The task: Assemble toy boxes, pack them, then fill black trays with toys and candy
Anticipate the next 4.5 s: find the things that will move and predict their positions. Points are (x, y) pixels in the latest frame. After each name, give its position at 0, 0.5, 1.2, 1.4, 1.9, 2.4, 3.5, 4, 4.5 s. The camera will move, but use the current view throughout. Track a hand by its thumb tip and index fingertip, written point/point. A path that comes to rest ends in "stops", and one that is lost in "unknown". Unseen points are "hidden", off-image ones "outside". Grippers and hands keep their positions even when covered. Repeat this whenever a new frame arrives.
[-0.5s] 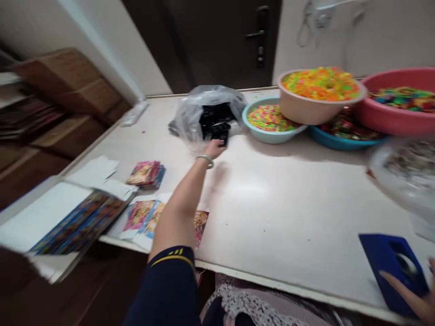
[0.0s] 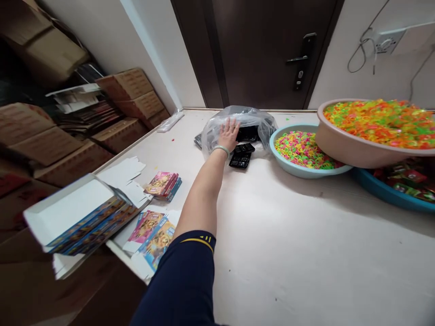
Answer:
clear plastic bag of black trays: (238, 131) (239, 137) (234, 142) (236, 144) (240, 137) stops
black plastic tray: hidden hidden hidden hidden (275, 193) (290, 206) outside outside outside
stack of black plastic trays: hidden hidden hidden hidden (254, 165) (263, 189) stops
left hand: (238, 142)/(240, 127) (220, 128)/(221, 127) (241, 179)/(244, 169) (240, 178)/(241, 173) (251, 153)/(249, 153) (267, 184)/(261, 175) outside outside outside

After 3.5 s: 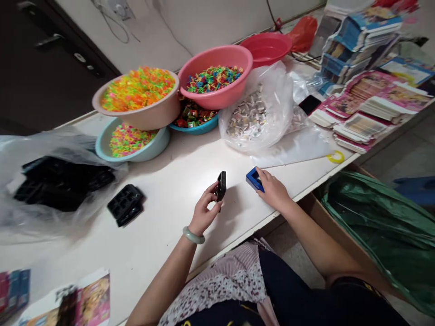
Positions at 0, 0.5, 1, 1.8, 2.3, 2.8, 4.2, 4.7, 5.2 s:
blue tape dispenser: (257, 179) (275, 164) stops
black plastic tray: hidden hidden (231, 181) (194, 164) (202, 158) (206, 143) hidden hidden hidden
black plastic tray: (222, 186) (237, 192) (208, 194) (220, 182) (222, 177) (222, 157) hidden hidden (220, 139)
left hand: (220, 203)/(216, 206) (242, 200)/(239, 196) (209, 196)/(206, 200) (212, 185)/(210, 180) (212, 169)/(210, 161) (213, 148)/(215, 146) unknown
right hand: (260, 189)/(258, 168) (241, 192)/(244, 193) (234, 179)/(239, 182) (226, 187)/(230, 188) (222, 190)/(220, 180) (219, 175)/(223, 161) unknown

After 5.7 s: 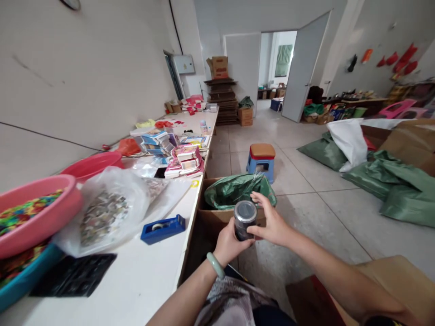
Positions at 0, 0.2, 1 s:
dark thermos bottle: (244, 227) (246, 230) (253, 226)
round thermos lid: (245, 212) (249, 218) (260, 211)
right hand: (246, 230)/(250, 195) (247, 233)/(243, 208) (257, 230)/(248, 203)

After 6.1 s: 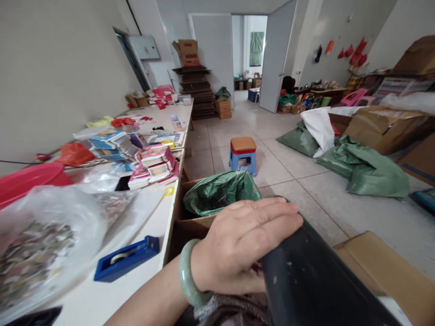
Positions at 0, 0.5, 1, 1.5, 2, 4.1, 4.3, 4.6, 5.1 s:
dark thermos bottle: (316, 276) (300, 284) (249, 248) (234, 235) (224, 226) hidden hidden hidden hidden
round thermos lid: hidden hidden (278, 209) (235, 223) (222, 213) hidden hidden hidden hidden
left hand: (292, 295)/(314, 224) (274, 297)/(292, 227) (256, 283)/(248, 229) (239, 259)/(231, 225) (232, 246)/(223, 219) unknown

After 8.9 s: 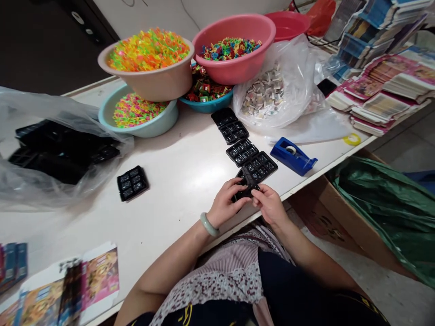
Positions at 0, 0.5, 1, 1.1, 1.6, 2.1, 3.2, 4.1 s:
stack of black plastic trays: (241, 184) (226, 161) (229, 152) (230, 155) (235, 166) (195, 173) (180, 179) (185, 189)
black plastic tray: (250, 181) (273, 191) (270, 185) (270, 184) (270, 185) (267, 190) stops
left hand: (249, 201)/(247, 191) (228, 156)/(223, 157) (230, 150)/(226, 149) (231, 153)/(227, 151) (240, 170)/(237, 162) (196, 173)/(193, 169) (188, 179)/(185, 175) (191, 195)/(188, 191)
right hand: (252, 190)/(255, 195) (295, 202)/(294, 196) (272, 201)/(266, 196) (272, 200)/(266, 195) (270, 195)/(265, 190) (201, 161)/(209, 165) (203, 164)/(211, 164) (210, 186)/(220, 189)

